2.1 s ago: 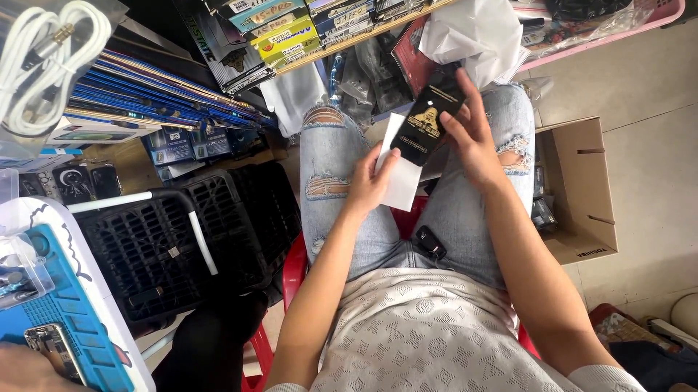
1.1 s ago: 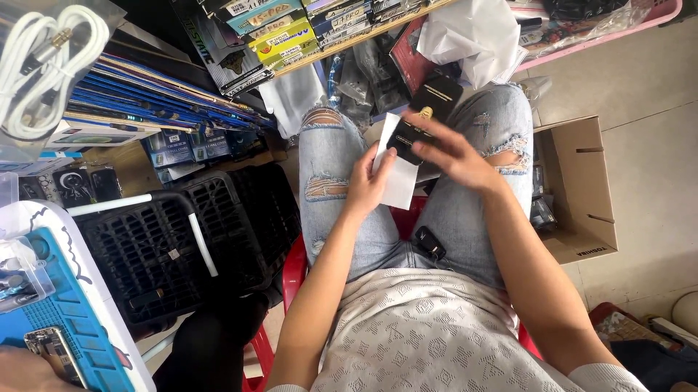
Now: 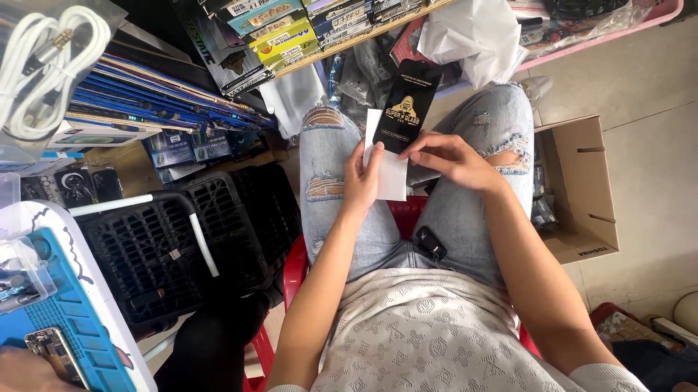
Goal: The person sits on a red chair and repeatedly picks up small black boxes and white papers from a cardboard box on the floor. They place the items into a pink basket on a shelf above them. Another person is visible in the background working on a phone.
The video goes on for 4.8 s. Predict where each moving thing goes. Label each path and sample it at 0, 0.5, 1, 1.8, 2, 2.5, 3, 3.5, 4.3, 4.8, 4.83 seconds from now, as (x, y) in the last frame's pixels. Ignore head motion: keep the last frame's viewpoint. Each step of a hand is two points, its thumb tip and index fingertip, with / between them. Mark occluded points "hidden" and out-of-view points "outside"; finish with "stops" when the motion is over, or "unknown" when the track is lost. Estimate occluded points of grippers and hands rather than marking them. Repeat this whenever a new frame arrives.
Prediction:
black screen protector with gold print: (406, 108) (426, 120) (425, 117) (427, 125) (432, 119) (450, 94) (437, 109) (429, 122) hidden hidden hidden
white paper sleeve: (387, 166) (397, 173) (396, 172) (401, 179) (400, 173) (407, 169) (404, 172) stops
left hand: (381, 144)/(387, 139) (398, 150)/(404, 153) (396, 148)/(401, 151) (405, 147)/(413, 152) (394, 150)/(406, 151) (402, 153)/(407, 158) (401, 151)/(408, 156) (405, 153)/(408, 155) (396, 148)/(402, 149) (403, 149)/(406, 146) (404, 150)/(406, 146)
right hand: (411, 156)/(400, 156) (436, 120)/(452, 75) (420, 139)/(408, 118) (429, 122)/(424, 120) (434, 118)/(431, 111) (457, 105)/(455, 93) (439, 119)/(433, 112) (435, 126)/(439, 90) (415, 137)/(400, 123) (446, 122)/(434, 104) (458, 117)/(447, 99)

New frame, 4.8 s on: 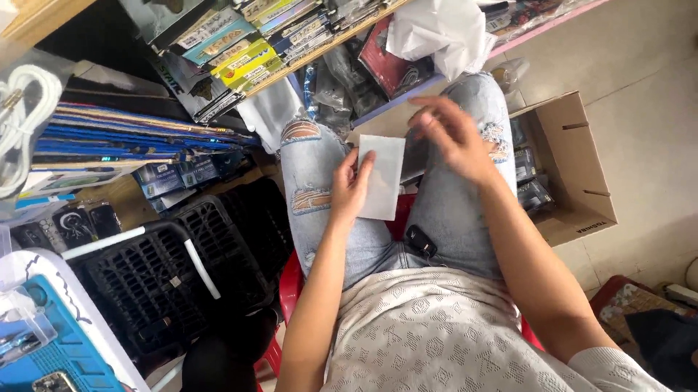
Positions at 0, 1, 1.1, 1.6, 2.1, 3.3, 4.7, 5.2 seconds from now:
white paper sleeve: (380, 177) (394, 179) (392, 180) (397, 178) (412, 184) (469, 192) hidden hidden
stack of white paper sleeves: hidden hidden hidden hidden (584, 156) (483, 196) (408, 187) (423, 191)
black Super X Glass box: hidden (536, 197) (536, 197) (536, 197) (536, 197) (536, 197) (519, 211) (532, 208)
left hand: (377, 154)/(380, 150) (392, 159)/(388, 161) (389, 160)/(386, 162) (396, 158)/(392, 160) (414, 167)/(409, 162) (479, 227)/(487, 186) (411, 167)/(409, 166) (421, 160)/(437, 167)
right hand: (423, 116)/(411, 100) (513, 197)/(507, 178) (510, 197)/(503, 186) (516, 202)/(517, 194) (600, 164)/(606, 159) (505, 196)/(485, 183) (527, 209)/(542, 201) (554, 202)/(564, 195)

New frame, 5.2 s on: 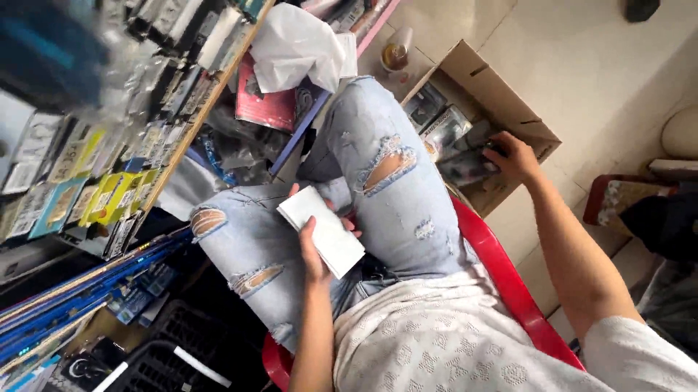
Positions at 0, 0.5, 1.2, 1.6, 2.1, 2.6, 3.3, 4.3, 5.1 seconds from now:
stack of white paper sleeves: (322, 231) (312, 249) (218, 312) (210, 314) hidden hidden hidden hidden hidden
black Super X Glass box: (471, 164) (467, 131) (306, 248) (305, 266) (311, 257) (310, 274) (305, 285) (277, 302) (102, 319)
left hand: (302, 207)/(328, 198) (290, 232)/(297, 212) (173, 336)/(178, 291) (184, 331)/(177, 309) (239, 296)/(233, 244) (249, 288)/(235, 267) (215, 303)/(216, 274) (230, 304)/(236, 283) (128, 338)/(130, 336)
right hand: (486, 151)/(494, 138) (523, 106)/(514, 113) (346, 203)/(343, 191) (335, 222)/(335, 214) (349, 205)/(342, 207) (343, 220)/(340, 239) (343, 226)/(328, 223) (336, 248)/(318, 235) (335, 239)/(320, 238)

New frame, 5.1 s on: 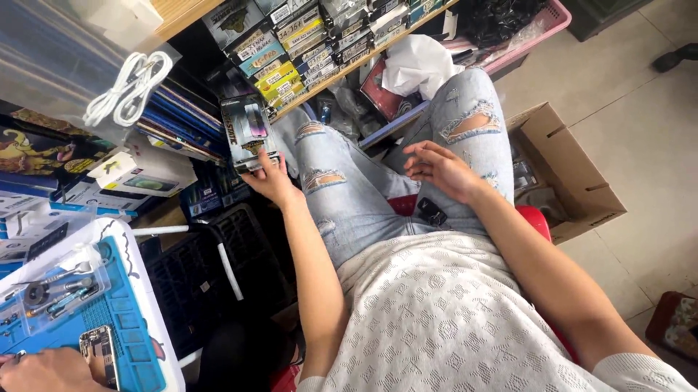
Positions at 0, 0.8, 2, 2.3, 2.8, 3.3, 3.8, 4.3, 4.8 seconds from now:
black Super X Glass box: (248, 133) (252, 104) hidden hidden hidden hidden hidden hidden hidden
black Super X Glass box: hidden (529, 134) (512, 177) (514, 174) (532, 143) (447, 57) (404, 104) (409, 107) (385, 121)
left hand: (258, 146)/(242, 168) (245, 106)/(256, 109) (272, 100)/(279, 111) (293, 109)/(304, 115) (319, 104)/(331, 108) (373, 124)/(379, 122) (383, 143)/(375, 144) (355, 140)/(366, 143) (344, 133)/(355, 113)
right hand: (418, 149)/(404, 151) (418, 143)/(407, 149) (490, 192)/(497, 201) (497, 179)/(509, 196) (541, 136)/(534, 153) (439, 88)/(442, 86) (387, 144)/(400, 128) (396, 139)/(409, 128) (371, 159)/(386, 125)

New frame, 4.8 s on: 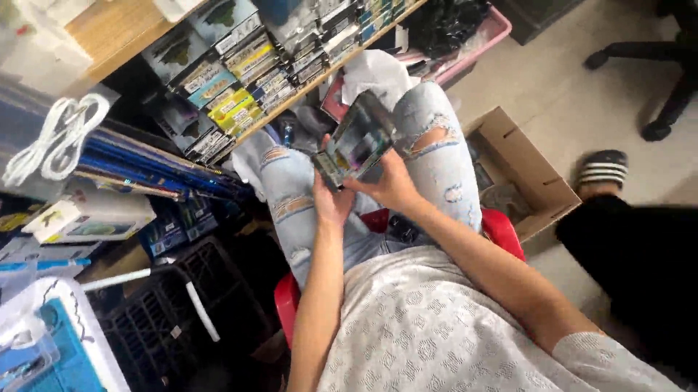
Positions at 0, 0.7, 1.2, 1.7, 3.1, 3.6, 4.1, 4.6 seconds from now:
black Super X Glass box: (356, 142) (362, 145) (359, 148) (354, 142) (367, 132) (345, 137) (351, 125) (376, 136)
left hand: (314, 156)/(323, 134) (323, 168)/(339, 164) (321, 164)/(338, 162) (323, 163)/(342, 160) (327, 166)/(341, 157) (331, 160)/(346, 149) (325, 158)/(344, 147) (324, 163)/(341, 146)
right hand: (345, 181)/(356, 146) (341, 173)/(371, 96) (342, 167)/(369, 101) (336, 167)/(360, 101) (340, 145)/(372, 89) (310, 156)/(330, 105) (315, 133)/(342, 88) (381, 102)/(395, 104)

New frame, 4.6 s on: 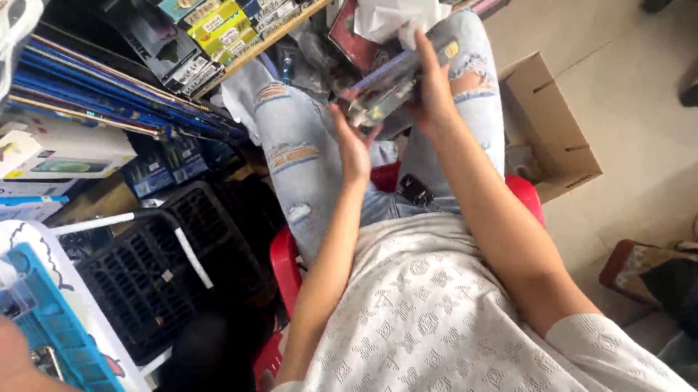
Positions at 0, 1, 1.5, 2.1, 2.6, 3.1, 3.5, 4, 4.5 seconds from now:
black Super X Glass box: (401, 81) (365, 75) (412, 74) (441, 68) stops
left hand: (332, 110)/(353, 89) (306, 108)/(346, 74) (330, 108)/(354, 86) (373, 121)/(355, 105) (382, 118)/(363, 100) (384, 123)/(372, 108) (388, 124)/(380, 109) (387, 123)/(375, 107) (389, 126)/(374, 109)
right hand: (416, 33)/(427, 39) (313, 116)/(369, 30) (426, 17)/outside (491, 11)/(482, 25) (479, 12)/(459, 24) (478, 3)/(462, 2) outside/(457, 15) outside/(458, 19) (475, 0)/(454, 6)

